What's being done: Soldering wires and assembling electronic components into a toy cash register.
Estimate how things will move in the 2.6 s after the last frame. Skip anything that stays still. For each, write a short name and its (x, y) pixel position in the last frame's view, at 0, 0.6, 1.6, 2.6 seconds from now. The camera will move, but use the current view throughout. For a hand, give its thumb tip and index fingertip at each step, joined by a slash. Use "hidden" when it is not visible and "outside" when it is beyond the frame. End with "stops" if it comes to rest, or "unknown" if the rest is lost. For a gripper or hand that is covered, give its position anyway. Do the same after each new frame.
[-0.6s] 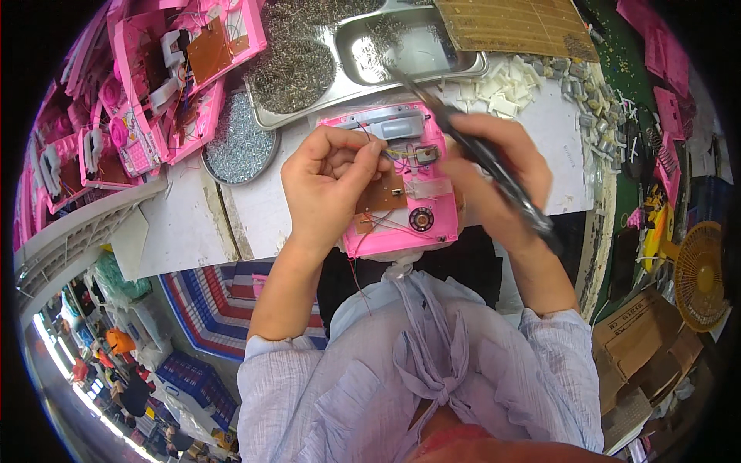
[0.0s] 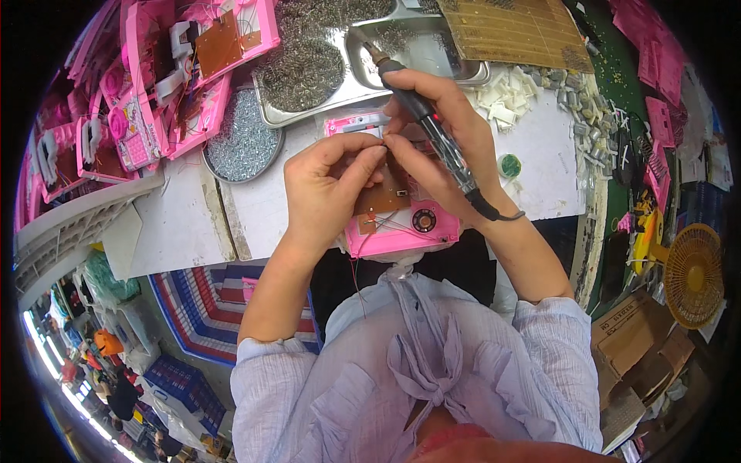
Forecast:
black soldering iron: (426, 120) (419, 151) (476, 203) (482, 204)
right hand: (393, 139)/(391, 81) (409, 175)/(405, 138) (458, 204)/(468, 188) (467, 203)/(471, 189)

